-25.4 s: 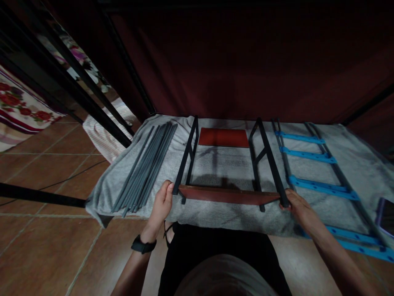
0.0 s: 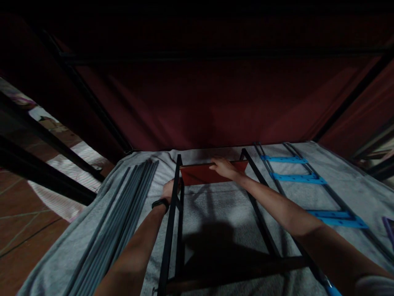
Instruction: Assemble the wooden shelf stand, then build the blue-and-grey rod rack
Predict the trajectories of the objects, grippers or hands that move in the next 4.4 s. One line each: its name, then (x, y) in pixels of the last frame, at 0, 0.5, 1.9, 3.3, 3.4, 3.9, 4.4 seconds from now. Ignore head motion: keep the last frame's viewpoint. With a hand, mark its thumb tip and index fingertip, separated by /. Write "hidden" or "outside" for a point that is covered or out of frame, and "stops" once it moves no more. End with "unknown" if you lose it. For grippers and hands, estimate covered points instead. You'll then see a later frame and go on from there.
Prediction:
left hand: (179, 186)/(181, 185) (179, 186)/(180, 185) (179, 186)/(180, 186) (180, 186)/(180, 185) (179, 185)/(180, 185) (180, 184)/(180, 186) (171, 187)/(176, 184)

